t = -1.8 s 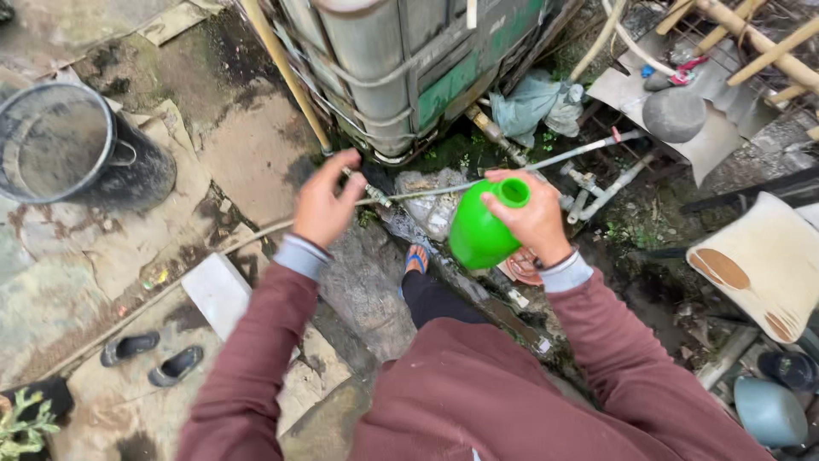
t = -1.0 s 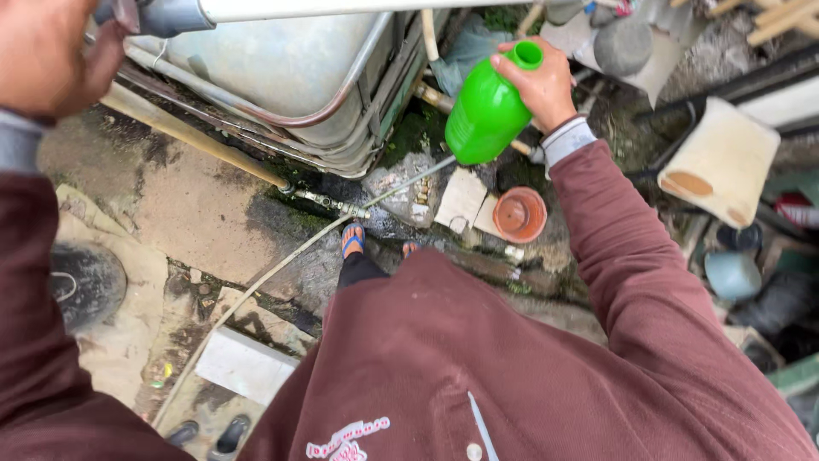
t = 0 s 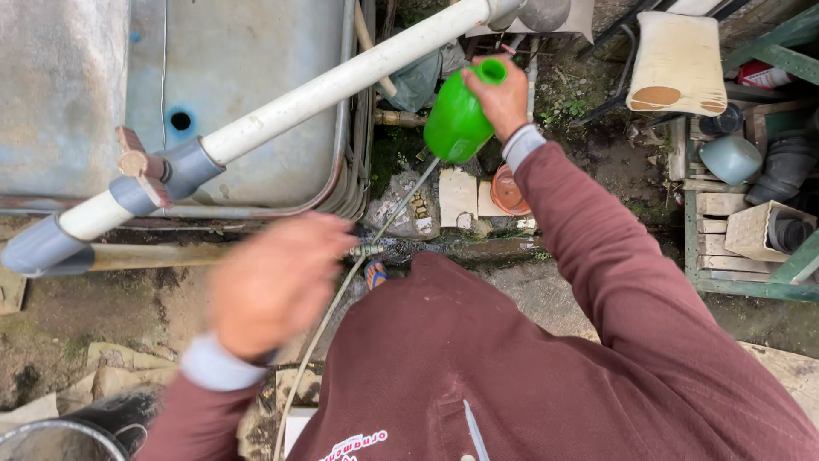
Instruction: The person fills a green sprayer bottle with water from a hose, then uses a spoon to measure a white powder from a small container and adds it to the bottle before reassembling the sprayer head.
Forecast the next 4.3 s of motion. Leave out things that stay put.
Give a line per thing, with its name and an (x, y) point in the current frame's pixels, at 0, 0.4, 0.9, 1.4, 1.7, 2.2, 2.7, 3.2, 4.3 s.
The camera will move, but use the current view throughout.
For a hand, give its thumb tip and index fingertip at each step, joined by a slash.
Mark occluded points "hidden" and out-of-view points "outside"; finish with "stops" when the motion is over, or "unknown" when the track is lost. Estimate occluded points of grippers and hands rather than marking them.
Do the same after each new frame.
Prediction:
green sprayer bottle: (462, 113) (463, 86) (454, 83) (475, 115) (470, 116) (459, 93) (465, 90) (461, 87) (460, 81)
faded red valve handle: (138, 165) (147, 169) (145, 163) (145, 163) (145, 163) (145, 163) (145, 163) (145, 163) (166, 166)
left hand: (315, 255)/(334, 226) (158, 200)/(146, 132) (218, 195)/(158, 163) (492, 73)/(484, 48) (481, 60)/(480, 48) (330, 263)/(317, 240) (302, 283)/(284, 267) (295, 276)/(276, 260) (208, 192)/(149, 144)
right hand: (463, 74)/(475, 65) (453, 44)/(462, 38) (448, 37)/(459, 29) (463, 52)/(451, 55) (463, 64)/(471, 60) (455, 59)/(468, 48) (464, 48)/(473, 40) (465, 39)/(482, 33) (466, 31)/(483, 24)

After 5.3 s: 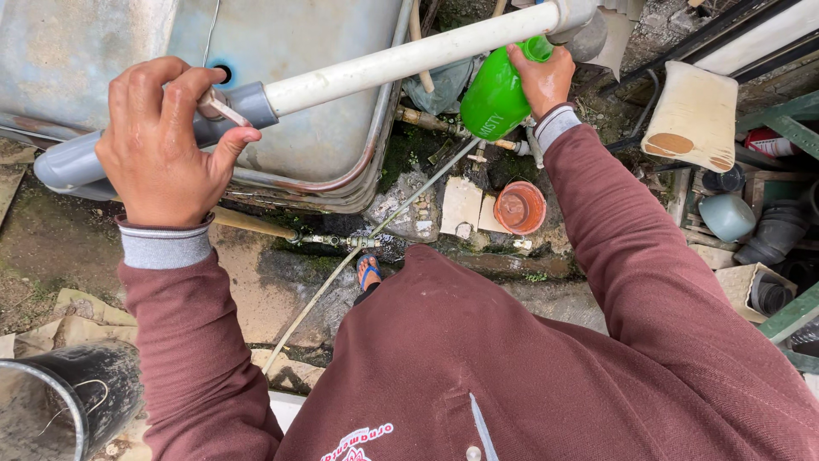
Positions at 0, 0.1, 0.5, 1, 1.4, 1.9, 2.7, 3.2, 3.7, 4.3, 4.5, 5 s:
faded red valve handle: (215, 101) (216, 101) (214, 101) (210, 99) (212, 96) (210, 89) (212, 86) (215, 84) (218, 84) (220, 85) (219, 84) (223, 90)
left hand: (262, 141)/(209, 91) (265, 142)/(210, 90) (273, 142)/(207, 74) (274, 119)/(160, 40) (258, 124)/(146, 48) (259, 114)/(151, 39) (260, 116)/(159, 38) (260, 117)/(162, 37) (261, 116)/(168, 36) (260, 119)/(168, 39) (259, 117)/(168, 38) (252, 126)/(197, 36)

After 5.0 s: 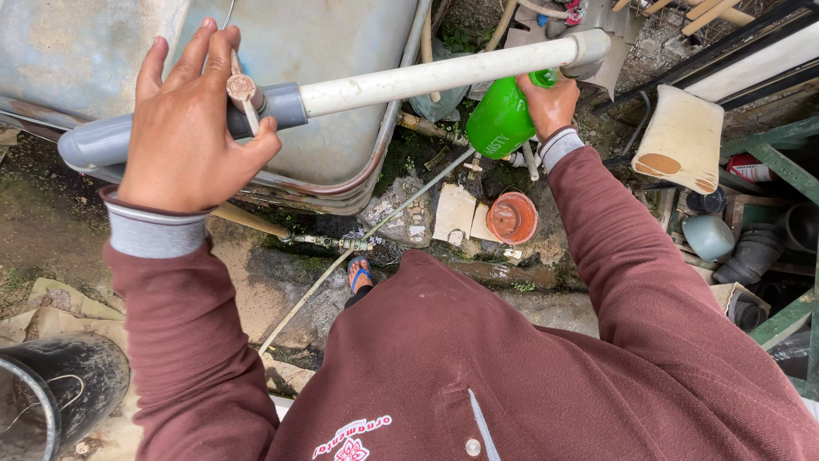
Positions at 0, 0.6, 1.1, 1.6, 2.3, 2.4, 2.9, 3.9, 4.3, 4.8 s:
green sprayer bottle: (504, 115) (522, 164) (607, 269) (679, 434) outside outside outside outside outside outside
faded red valve handle: (241, 90) (224, 94) (224, 94) hidden hidden hidden hidden hidden hidden hidden
left hand: (266, 127)/(219, 35) (277, 173)/(204, 54) (464, 286)/(485, 258) (601, 365)/(618, 366) (703, 397)/(710, 396) (726, 395)/(731, 392) (801, 372)/(795, 357) outside outside outside
right hand: (521, 77)/(533, 72) (539, 135)/(552, 129) (625, 258)/(647, 251) (688, 427)/(708, 429) outside outside outside outside outside outside

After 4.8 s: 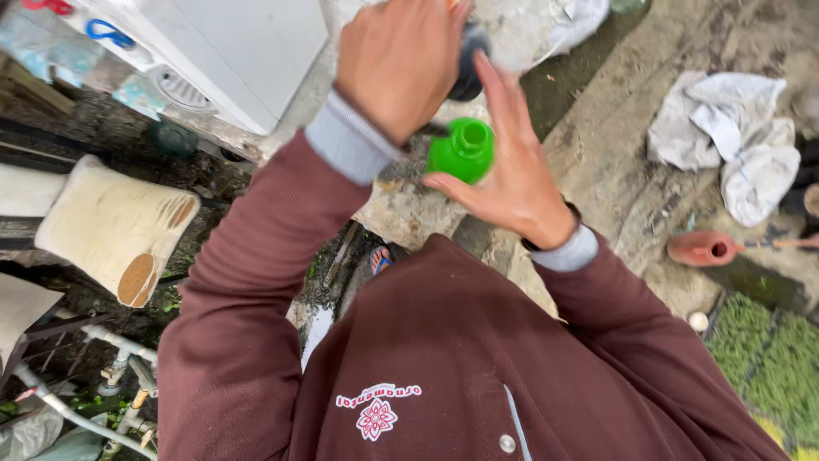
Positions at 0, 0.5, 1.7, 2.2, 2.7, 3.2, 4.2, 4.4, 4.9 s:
black and orange sprayer head: (463, 61) (632, 68) (484, 126) (479, 132) stops
right hand: (446, 168)/(502, 68) (619, 72)/(644, 51) (479, 152)/(483, 114) (472, 149)/(481, 124) (522, 103)/(489, 72) (507, 166)/(504, 147) (531, 169)/(515, 168) (531, 109)/(496, 87) (543, 133)/(516, 124)

